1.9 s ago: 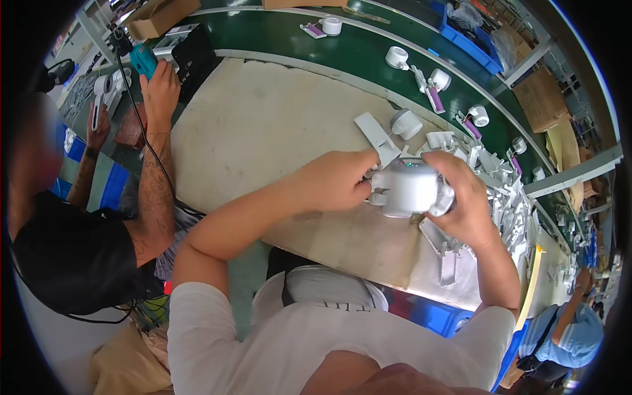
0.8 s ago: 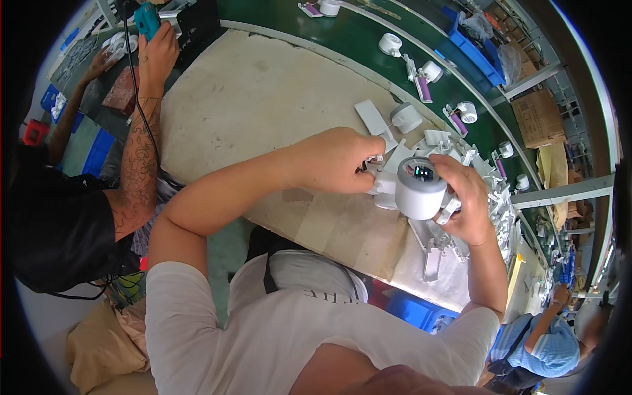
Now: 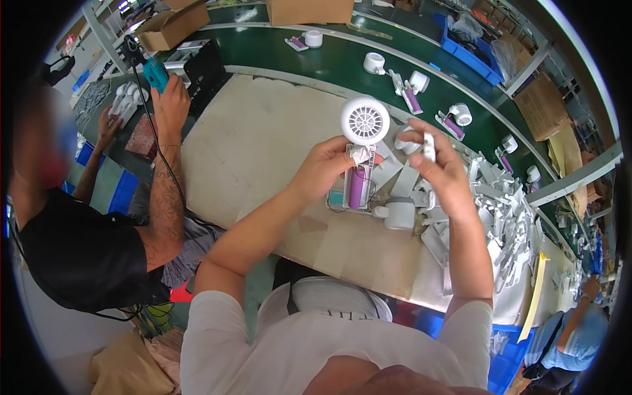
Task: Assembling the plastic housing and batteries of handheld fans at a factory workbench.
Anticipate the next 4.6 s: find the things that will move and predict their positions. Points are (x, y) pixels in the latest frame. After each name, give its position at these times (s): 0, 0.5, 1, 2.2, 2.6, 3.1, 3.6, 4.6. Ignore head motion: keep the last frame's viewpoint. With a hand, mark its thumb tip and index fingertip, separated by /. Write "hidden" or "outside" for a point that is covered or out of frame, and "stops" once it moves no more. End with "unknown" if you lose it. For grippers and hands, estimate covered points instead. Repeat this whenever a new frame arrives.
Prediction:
white handheld fan with purple battery: (362, 150) (335, 136) (317, 134) (273, 133) (282, 144) (278, 224) (296, 193) (222, 119)
white plastic handle cover: (429, 150) (368, 161) (358, 154) (314, 149) (312, 168) (339, 257) (349, 225) hidden
white handheld fan with purple battery: (304, 40) (304, 40) (304, 40) (304, 40) (304, 40) (304, 40) (304, 40) (270, 44)
white handheld fan with grey rim: (378, 66) (378, 66) (378, 66) (378, 66) (378, 66) (378, 66) (378, 66) (329, 54)
left hand: (361, 153)/(373, 146) (342, 142)/(351, 129) (324, 141)/(329, 122) (271, 134)/(280, 114) (272, 144)/(291, 126) (250, 248)/(289, 240) (297, 229)/(309, 181) (271, 54)/(261, 56)
right hand: (410, 159)/(414, 123) (365, 167)/(377, 111) (366, 165)/(387, 125) (320, 166)/(344, 162) (321, 203)/(343, 176) (353, 267)/(359, 224) (360, 241)/(366, 211) (342, 67)/(334, 55)

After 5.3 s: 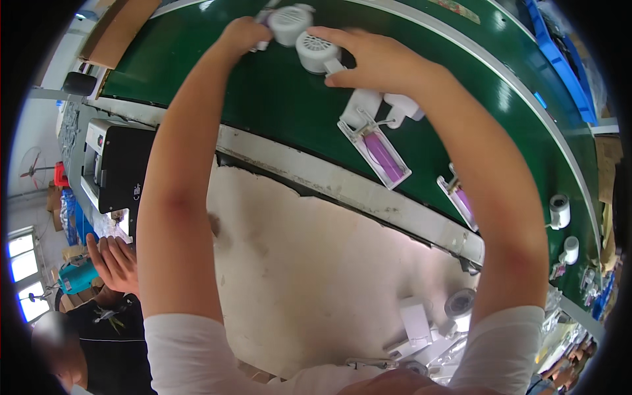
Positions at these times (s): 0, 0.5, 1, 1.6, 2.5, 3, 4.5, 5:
white handheld fan with purple battery: (278, 24) (359, 186) outside outside outside outside outside outside
white handheld fan with grey rim: (326, 59) (375, 226) (377, 386) stops
left hand: (262, 35)/(256, 35) (332, 195)/(346, 148) outside outside outside outside outside/(364, 388) outside/(358, 387)
right hand: (338, 77)/(319, 26) (399, 225)/(368, 190) (398, 392)/(426, 383) outside/(397, 390) outside outside (408, 394)/(426, 392) outside

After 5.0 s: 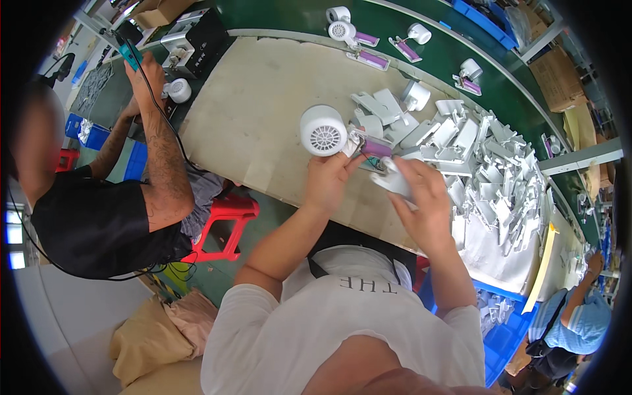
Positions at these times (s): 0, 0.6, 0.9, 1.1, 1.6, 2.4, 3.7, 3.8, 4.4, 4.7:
white handheld fan with purple battery: (344, 138) (337, 147) (322, 156) (305, 155) (265, 75) (284, 31) outside outside (281, 27) (284, 42)
white handheld fan with purple battery: (355, 46) (355, 46) (355, 46) (355, 46) (343, 53) (325, 12) stops
white plastic handle cover: (394, 180) (367, 162) (369, 170) (364, 170) (294, 86) (314, 35) outside outside outside outside
left hand: (347, 146)/(352, 130) (353, 157)/(346, 136) (336, 164)/(334, 137) (308, 167)/(316, 125) (270, 73)/(273, 65) (283, 21)/(287, 20) outside outside (265, 21)/(286, 22) (270, 37)/(292, 36)
right hand: (397, 195)/(401, 160) (370, 177)/(371, 140) (379, 181)/(385, 160) (372, 192)/(389, 171) (356, 68)/(360, 53) (328, 31)/(333, 50) (293, 3)/outside (290, 7)/outside (373, 3)/outside (332, 15)/outside

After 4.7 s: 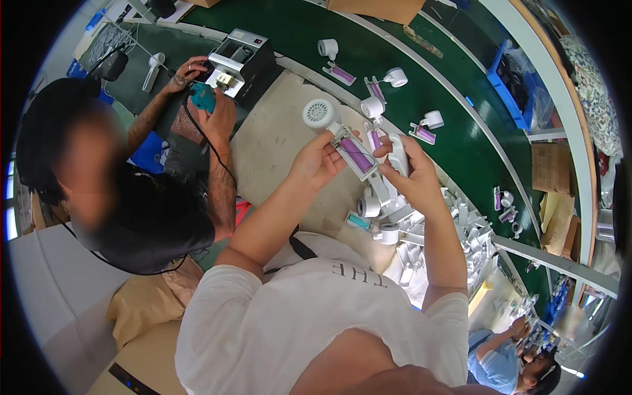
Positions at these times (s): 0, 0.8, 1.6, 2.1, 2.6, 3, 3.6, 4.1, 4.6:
white handheld fan with purple battery: (339, 136) (332, 154) (324, 147) (335, 147) (369, 127) (357, 93) (273, 82) (272, 98) (271, 116)
white handheld fan with purple battery: (334, 62) (334, 62) (334, 62) (334, 62) (334, 62) (334, 62) (334, 62) (295, 39) (371, 96)
white handheld fan with purple battery: (385, 85) (385, 85) (385, 85) (385, 85) (385, 85) (385, 85) (351, 64) (372, 120) (383, 183)
white plastic handle cover: (398, 155) (367, 142) (346, 159) (351, 159) (362, 150) (363, 156) hidden hidden hidden
left hand: (330, 129)/(346, 129) (335, 151)/(345, 150) (328, 150)/(334, 139) (331, 150)/(332, 132) (337, 141)/(331, 117) (343, 135)/(343, 113) (286, 125)/(277, 109) (303, 54)/(290, 51) (357, 111)/(361, 108)
right hand: (384, 168)/(386, 138) (355, 163)/(358, 141) (352, 171)/(354, 136) (354, 171)/(357, 135) (366, 163)/(381, 134) (368, 165)/(384, 166) (339, 80)/(338, 65) (378, 147)/(375, 128) (387, 182)/(407, 158)

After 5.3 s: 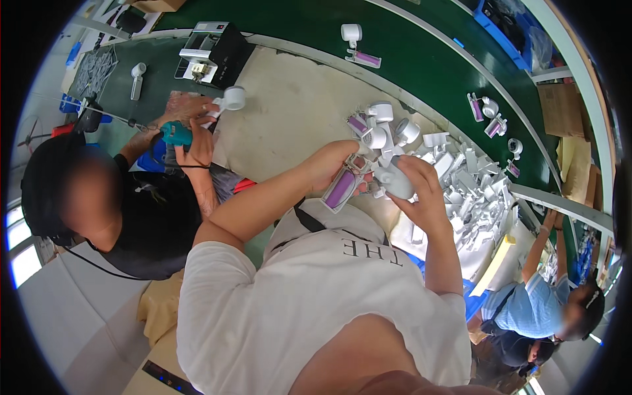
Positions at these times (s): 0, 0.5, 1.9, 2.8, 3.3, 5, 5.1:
white handheld fan with purple battery: (367, 180) (397, 185) (400, 152) (373, 115) (382, 105) (267, 85) (267, 85)
white handheld fan with purple battery: (371, 136) (371, 136) hidden hidden hidden (373, 162) (378, 169)
left hand: (359, 148)/(372, 156) (378, 189)/(392, 164) (380, 162)/(390, 155) (365, 123)/(369, 109) (370, 111)/(369, 91) (375, 130)/(381, 131) (381, 137)/(388, 141)
right hand: (392, 193)/(400, 163) (413, 197)/(431, 170) (432, 125)/(447, 128) (388, 149)/(396, 114) (404, 142)/(409, 126) (399, 168)/(430, 130) (402, 177)/(421, 137)

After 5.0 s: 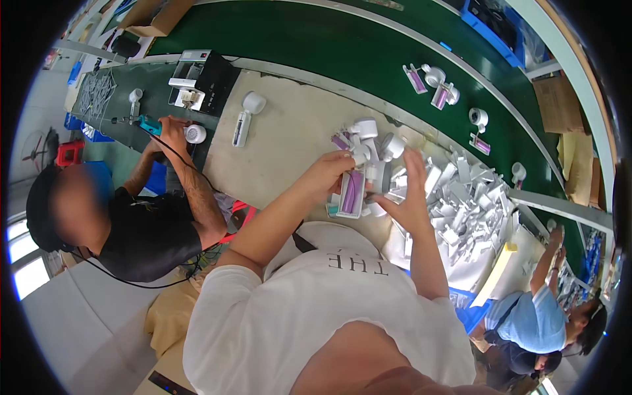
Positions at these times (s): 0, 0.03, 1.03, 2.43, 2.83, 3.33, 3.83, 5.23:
white handheld fan with purple battery: (359, 184) (365, 192) (390, 205) (356, 156) (350, 155) (344, 154) (342, 168) (270, 118)
white plastic handle cover: hidden hidden hidden (451, 160) (368, 240) (397, 194) (369, 187) hidden
left hand: (352, 154)/(359, 154) (358, 162)/(366, 164) (369, 207)/(370, 191) (353, 154)/(366, 150) (338, 148)/(356, 148) (337, 151)/(351, 149) (350, 179)/(351, 163) (278, 133)/(269, 125)
right hand: (379, 190)/(407, 151) (382, 200)/(399, 158) (421, 209)/(420, 199) (450, 170)/(453, 155) (370, 235)/(369, 215) (383, 202)/(405, 169) (367, 192)/(379, 158) (365, 111)/(370, 90)

